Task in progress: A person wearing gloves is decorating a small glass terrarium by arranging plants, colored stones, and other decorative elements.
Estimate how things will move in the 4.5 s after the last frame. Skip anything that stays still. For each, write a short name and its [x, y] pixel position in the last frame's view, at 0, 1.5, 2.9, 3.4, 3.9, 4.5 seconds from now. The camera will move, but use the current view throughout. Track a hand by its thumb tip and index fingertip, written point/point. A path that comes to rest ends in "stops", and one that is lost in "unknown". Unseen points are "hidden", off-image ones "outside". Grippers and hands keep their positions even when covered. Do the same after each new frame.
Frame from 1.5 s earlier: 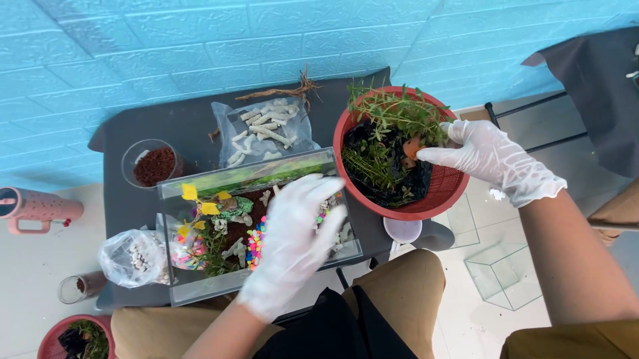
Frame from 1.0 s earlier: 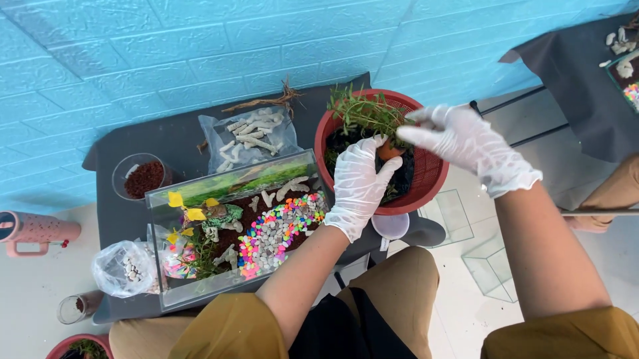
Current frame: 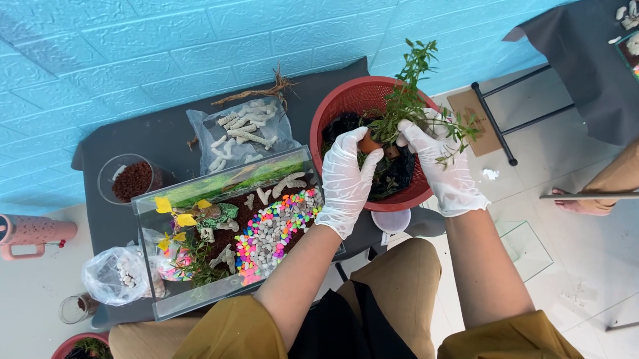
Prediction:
leafy stem bunch with terracotta ring: [401, 112] [390, 118] [383, 115] [330, 130] [279, 139] [236, 190]
left hand: [380, 148]/[365, 129] [372, 152]/[364, 129] [381, 144]/[361, 127] [324, 168]/[294, 143] [217, 197]/[199, 156] [167, 149]/[167, 122]
right hand: [398, 119]/[396, 128] [406, 60]/[419, 44] [401, 152]/[415, 125] [320, 159]/[333, 128] [271, 181]/[275, 156] [245, 216]/[235, 189]

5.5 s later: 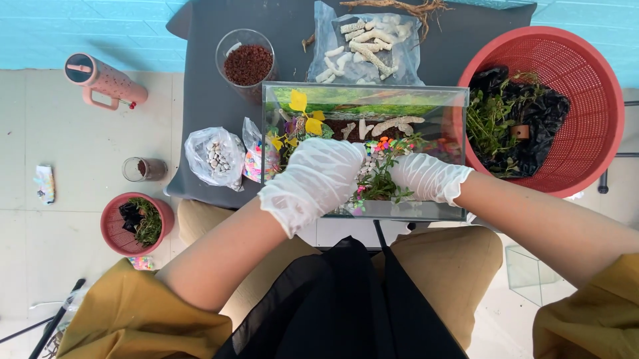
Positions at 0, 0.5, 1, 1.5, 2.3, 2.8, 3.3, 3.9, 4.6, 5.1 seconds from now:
leafy stem bunch with terracotta ring: [379, 182] [373, 191] [371, 196] [373, 194] [372, 193] hidden hidden [365, 186] stops
left hand: [349, 173]/[346, 172] [355, 182]/[364, 171] [352, 189]/[359, 179] [348, 197]/[355, 187] [337, 201]/[335, 203] [398, 188]/[388, 201] [413, 197]/[408, 200] [307, 169]/[323, 145] [273, 153]/[274, 136] [273, 147]/[274, 138]
right hand: [405, 187]/[406, 177] [388, 203]/[385, 184] [387, 209]/[373, 184] [391, 205]/[385, 183] [386, 173]/[376, 170] [420, 176]/[424, 180] [447, 176]/[438, 168] [420, 161]/[417, 161] [372, 151]/[371, 156] [346, 190]/[350, 188]

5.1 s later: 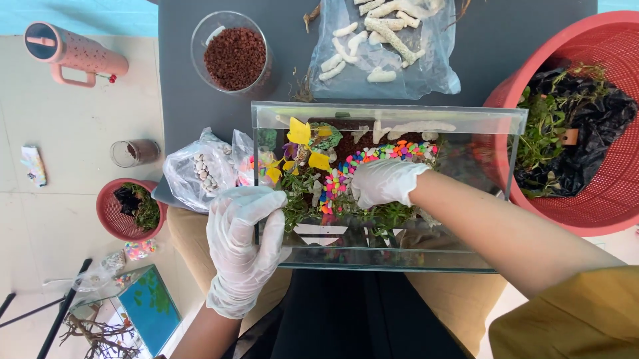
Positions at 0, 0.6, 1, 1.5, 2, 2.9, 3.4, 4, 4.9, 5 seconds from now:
left hand: [280, 204]/[281, 194] [284, 210]/[283, 202] [303, 231]/[288, 208] [313, 222]/[308, 227] [312, 228]/[314, 218] [331, 237]/[329, 220] [322, 258]/[321, 237] [335, 223]/[306, 250] [336, 231]/[311, 246] [335, 223]/[311, 243]
right hand: [361, 208]/[365, 203] [421, 188]/[420, 180] [421, 240]/[423, 206] [437, 230]/[457, 234] [620, 144]/[619, 115] [561, 109]/[570, 105] outside [615, 148]/outside [531, 199]/[545, 181] [530, 198]/[542, 180]

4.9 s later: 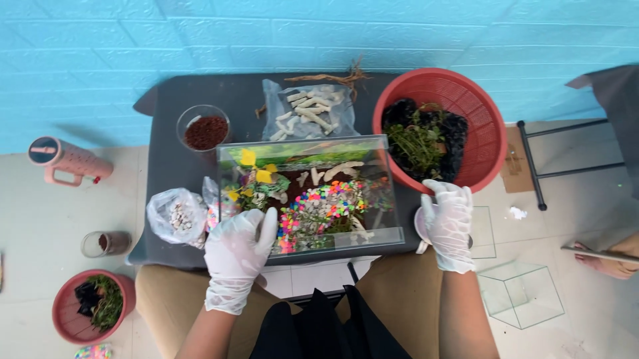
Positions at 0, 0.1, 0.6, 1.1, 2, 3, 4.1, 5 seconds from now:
long-stemmed plant bunch with terracotta ring: [415, 146] [415, 146] [415, 146] [415, 146] [415, 146] [413, 145] [438, 127] [425, 143]
left hand: [276, 217]/[260, 236] [276, 214]/[260, 235] [272, 209]/[265, 230] [274, 211]/[261, 232] [267, 215]/[260, 234] [255, 232]/[247, 236] [246, 244]/[235, 243] [266, 220]/[261, 237]
right hand: [423, 198]/[424, 182] [422, 198]/[423, 182] [425, 195]/[425, 180] [435, 199]/[428, 182] [471, 154]/[453, 139] [416, 166]/[428, 144] [433, 158]/[421, 158] [423, 167]/[436, 173]

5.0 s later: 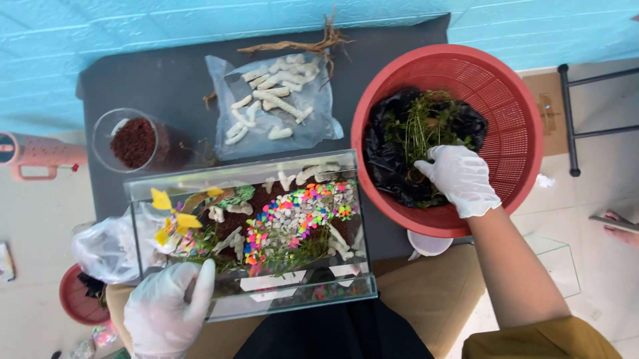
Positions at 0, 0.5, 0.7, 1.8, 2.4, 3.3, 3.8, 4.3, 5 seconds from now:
long-stemmed plant bunch with terracotta ring: [423, 132] [429, 121] [458, 102] [399, 97] [429, 111] [442, 162] [488, 132] [511, 138] [520, 135]
left hand: [205, 264]/[200, 286] [205, 267]/[200, 288] [203, 265]/[197, 279] [200, 270]/[197, 278] [206, 263]/[202, 276] [496, 196]/[503, 137] [468, 261]/[506, 240] [423, 188]/[419, 140] [433, 167]/[440, 157]
right hand: [419, 165]/[435, 170] [441, 144]/[448, 155] [466, 127]/[475, 138] [376, 151]/[394, 136] [421, 168]/[437, 141] [410, 176]/[447, 160] [434, 162]/[460, 141] [441, 171]/[482, 145] [453, 165]/[490, 140]

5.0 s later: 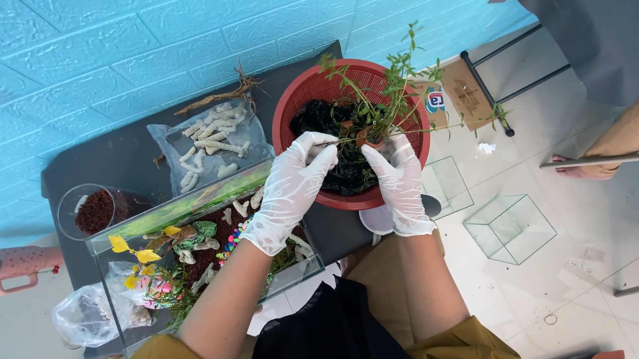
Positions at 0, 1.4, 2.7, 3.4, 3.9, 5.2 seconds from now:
long-stemmed plant bunch with terracotta ring: [387, 108] [224, 184] [243, 214] [214, 220] stops
left hand: [333, 150]/[337, 141] outside/[18, 355] [106, 327]/[88, 312] [106, 326]/[81, 314] [106, 325]/[87, 312] [94, 340]/[78, 331]
right hand: [358, 147]/[378, 120] [223, 242]/[214, 213] [245, 234]/[264, 223] [218, 218]/[226, 203] [241, 229]/[272, 239] [288, 218]/[273, 223]

